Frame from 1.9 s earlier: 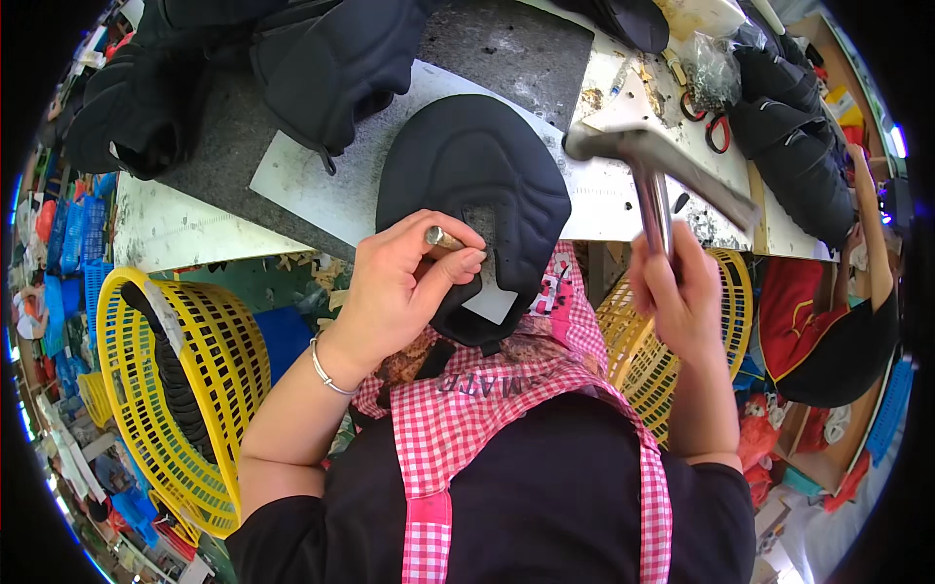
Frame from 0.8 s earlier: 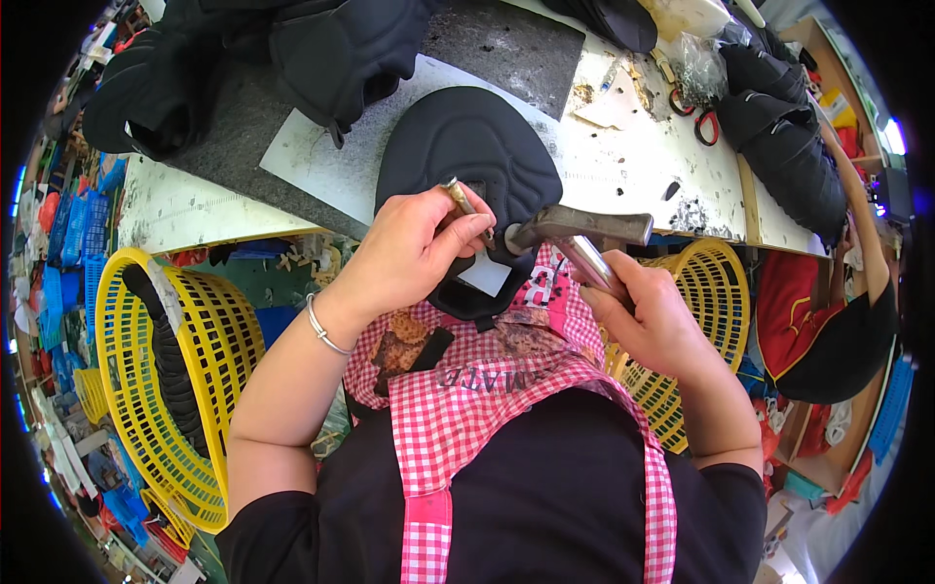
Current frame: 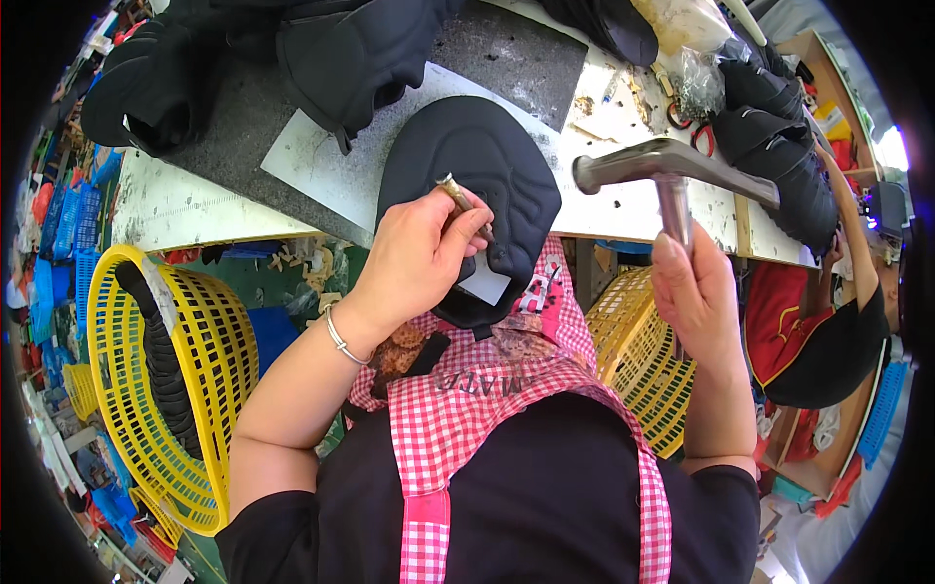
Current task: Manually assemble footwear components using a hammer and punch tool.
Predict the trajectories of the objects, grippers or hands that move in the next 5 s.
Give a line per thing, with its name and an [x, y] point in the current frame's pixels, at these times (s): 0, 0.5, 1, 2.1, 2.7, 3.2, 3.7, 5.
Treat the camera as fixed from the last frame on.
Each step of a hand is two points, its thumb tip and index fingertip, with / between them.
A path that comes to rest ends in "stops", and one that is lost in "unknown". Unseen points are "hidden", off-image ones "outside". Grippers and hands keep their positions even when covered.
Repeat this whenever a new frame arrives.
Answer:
metal hammer: [672, 193] [637, 227] [790, 181] [630, 163] [820, 116] [634, 147] [571, 195] [651, 99]
metal hole punch: [463, 204] [525, 238] [516, 212] [476, 156] [448, 223] [424, 210] [471, 235] [408, 175]
left hand: [482, 214]/[482, 221] [511, 251]/[499, 238] [509, 225]/[504, 215] [488, 186]/[481, 182] [469, 250]/[463, 246] [444, 217]/[446, 223] [459, 246]/[452, 238] [426, 181]/[431, 185]
right hand: [660, 236]/[660, 262] [682, 264]/[655, 271] [759, 240]/[714, 234] [615, 233]/[630, 232] [766, 187]/[744, 217] [628, 209]/[637, 222] [636, 235]/[647, 242] [630, 151]/[636, 174]

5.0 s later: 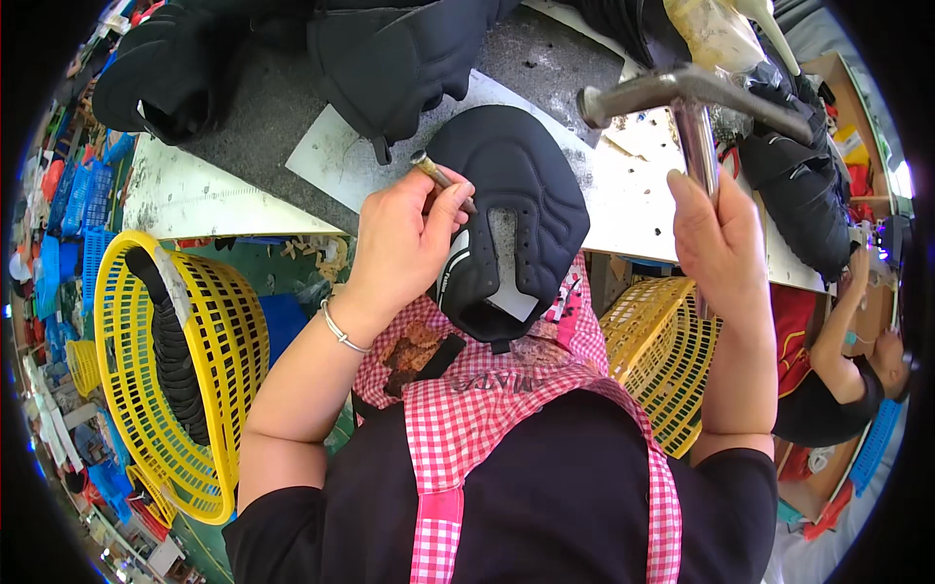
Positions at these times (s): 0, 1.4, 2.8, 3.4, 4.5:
metal hammer: [694, 128] [756, 68] [614, 237] [659, 244] [862, 266]
metal hole punch: [441, 180] [419, 188] [503, 224] [534, 255] [533, 213]
black shoe upper: [504, 197] [465, 19] [391, 38] stops
black shoe upper: [643, 32] [690, 98] [505, 194] stops
left hand: [460, 188]/[463, 191] [396, 177]/[393, 168] [517, 241]/[515, 244] [527, 268]/[527, 252] [532, 231]/[528, 220]
right hand: [669, 179]/[672, 200] [718, 57]/[720, 59] [624, 277]/[640, 262] [669, 287]/[685, 288] [783, 249]/[760, 229]

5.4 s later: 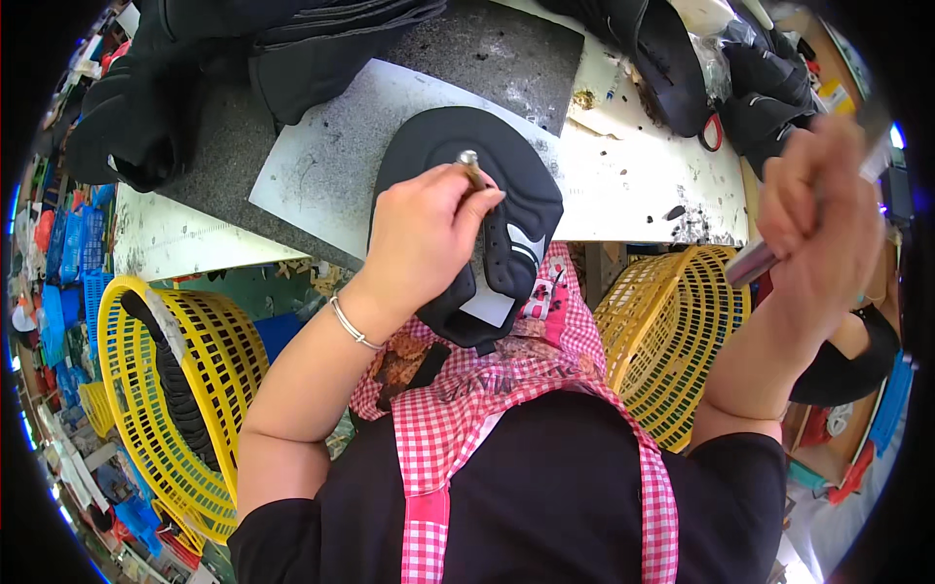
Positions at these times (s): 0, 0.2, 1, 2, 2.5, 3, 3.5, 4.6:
metal hammer: [847, 161] [617, 191] [584, 272] [714, 71] [750, 51] [737, 43] [610, 226] [662, 48]
metal hole punch: [472, 171] [487, 187] hidden [410, 217] [409, 208] [403, 191] [411, 187] [307, 70]
black shoe upper: [470, 197] [470, 197] [470, 197] [470, 197] [470, 197] [470, 197] [470, 197] [432, 53]
black shoe upper: [668, 67] [668, 67] [668, 67] [668, 67] [668, 67] [668, 67] [668, 67] [630, 58]
left hand: [486, 193]/[480, 186] [487, 202]/[482, 197] [467, 285]/[460, 267] [436, 230]/[437, 227] [433, 220]/[431, 217] [424, 197]/[427, 200] [433, 195]/[435, 196] [305, 55]/[331, 57]
right hand: [815, 145]/[787, 150] [613, 242]/[641, 240] [613, 277]/[628, 272] [688, 148]/[677, 152] [713, 104]/[688, 123] [709, 95]/[692, 97] [567, 278]/[583, 263] [657, 13]/[662, 23]

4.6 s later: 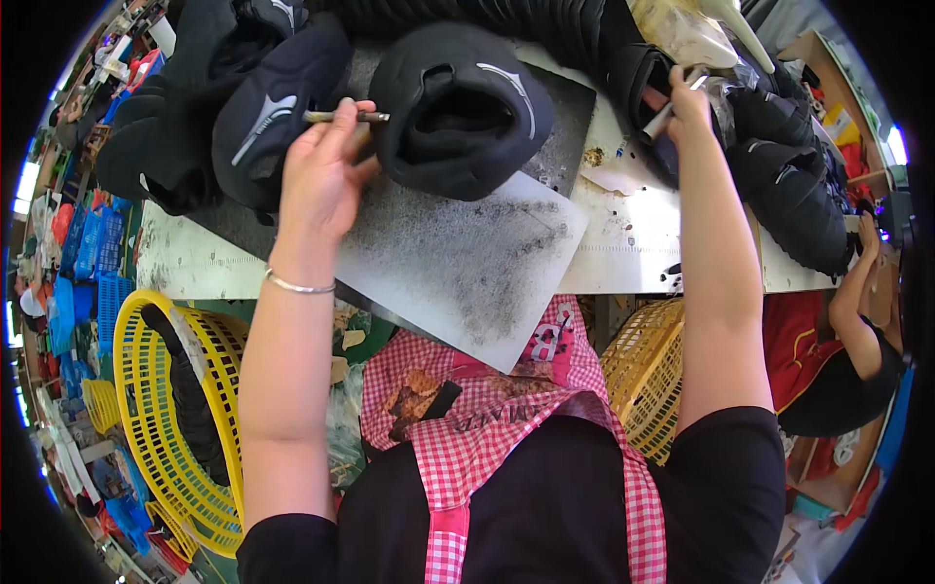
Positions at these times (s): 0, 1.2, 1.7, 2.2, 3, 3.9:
metal hammer: [678, 99] [577, 168] [642, 254] [658, 247] [825, 350] [764, 166]
metal hole punch: [345, 117] [473, 408] [478, 287] [490, 281] [513, 285] [475, 243]
black shoe upper: [647, 109] [475, 259] [481, 254] stops
left hand: [343, 102]/[367, 106] [463, 397]/[466, 389] [492, 308]/[493, 304] [505, 308]/[501, 300] [517, 304]/[510, 294] [498, 261]/[490, 255]
right hand: [674, 64]/[679, 73] [535, 244]/[573, 208] [627, 301]/[619, 284] [663, 304]/[662, 300] [850, 323]/[800, 308] [738, 224]/[720, 229]

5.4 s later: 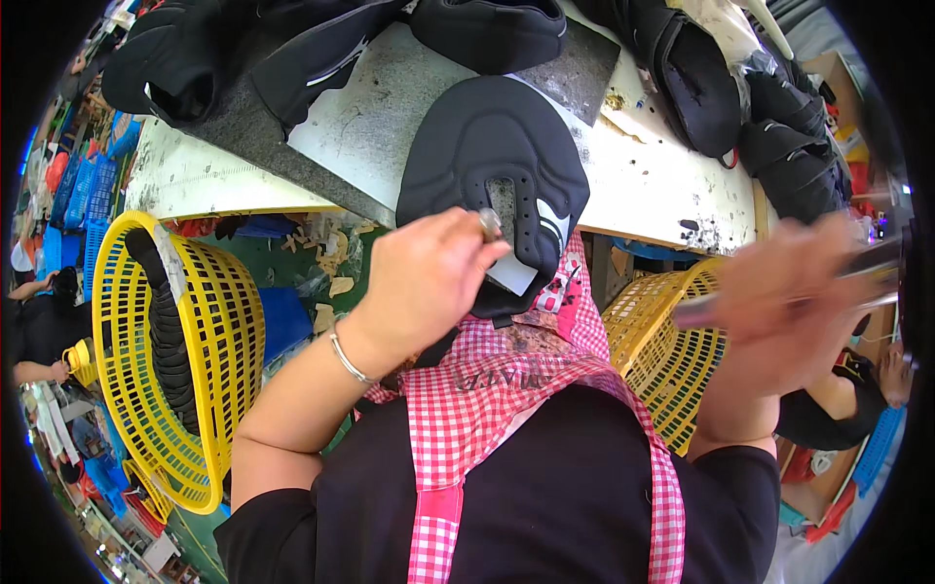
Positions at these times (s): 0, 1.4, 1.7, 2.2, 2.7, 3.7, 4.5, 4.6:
metal hammer: [862, 266] [572, 177] [776, 77] [681, 83] [593, 170] [613, 230] [724, 86] [715, 80]
metal hole punch: [489, 225] [497, 219] [427, 169] [440, 167] [438, 161] [434, 149] [460, 63] [452, 55]
black shoe upper: [494, 178] [494, 178] [494, 178] [494, 178] [494, 178] [494, 178] [494, 12] [501, 13]
black shoe upper: [697, 85] [697, 85] [697, 85] [697, 85] [697, 85] [697, 85] [680, 88] [678, 84]
left hand: [485, 247]/[477, 231] [486, 216]/[474, 208] [452, 176]/[461, 185] [463, 180]/[462, 178] [474, 195]/[470, 184] [461, 161]/[460, 164] [454, 67]/[459, 57] [452, 62]/[461, 48]
right hand: [793, 237]/[755, 233] [625, 213]/[646, 206] [734, 121]/[719, 132] [651, 134]/[644, 132] [638, 202]/[641, 191] [566, 266]/[577, 244] [722, 56]/[723, 57] [716, 47]/[716, 49]

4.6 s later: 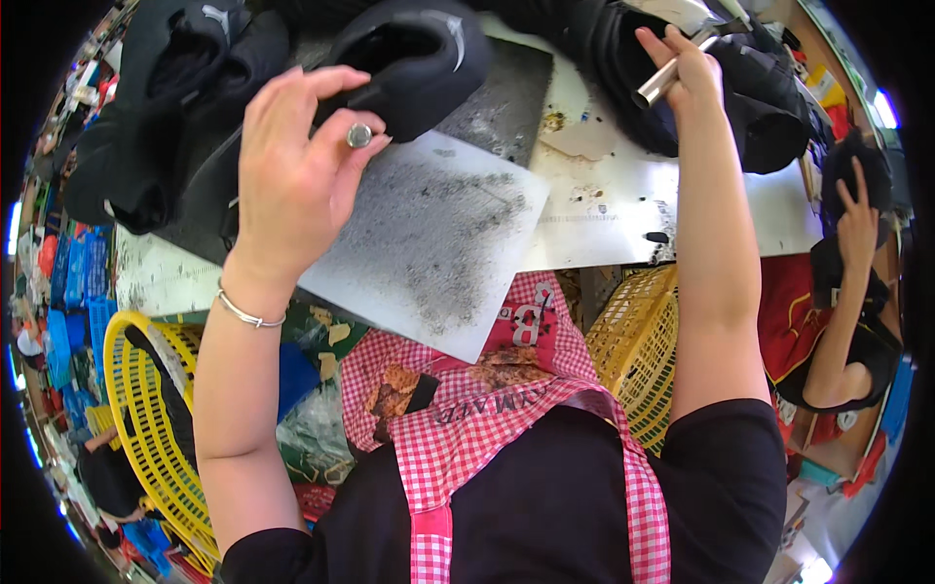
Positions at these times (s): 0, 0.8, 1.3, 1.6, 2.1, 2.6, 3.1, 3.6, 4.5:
metal hammer: [676, 69] [517, 111] [606, 226] [686, 203] [684, 192] [605, 223] [608, 205] [587, 206] [612, 196]
metal hole punch: [358, 136] [451, 400] [444, 261] [457, 265] [445, 245] [476, 258] [473, 237] [455, 223] [451, 198]
black shoe upper: [409, 64] [391, 92] stops
black shoe upper: [637, 80] [438, 240] stops
left hand: [362, 140]/[364, 127] [453, 391]/[462, 380] [460, 282]/[460, 279] [471, 291]/[466, 282] [464, 262]/[461, 259] [480, 282]/[472, 266] [476, 262]/[469, 252] [459, 227]/[454, 224] [464, 225]/[454, 203]
right hand: [672, 31]/[673, 33] [467, 192]/[513, 137] [596, 279]/[600, 256] [653, 281]/[655, 266] [665, 245]/[657, 258] [606, 275]/[617, 275] [605, 265]/[621, 249] [607, 244]/[618, 236] [598, 263]/[618, 268]

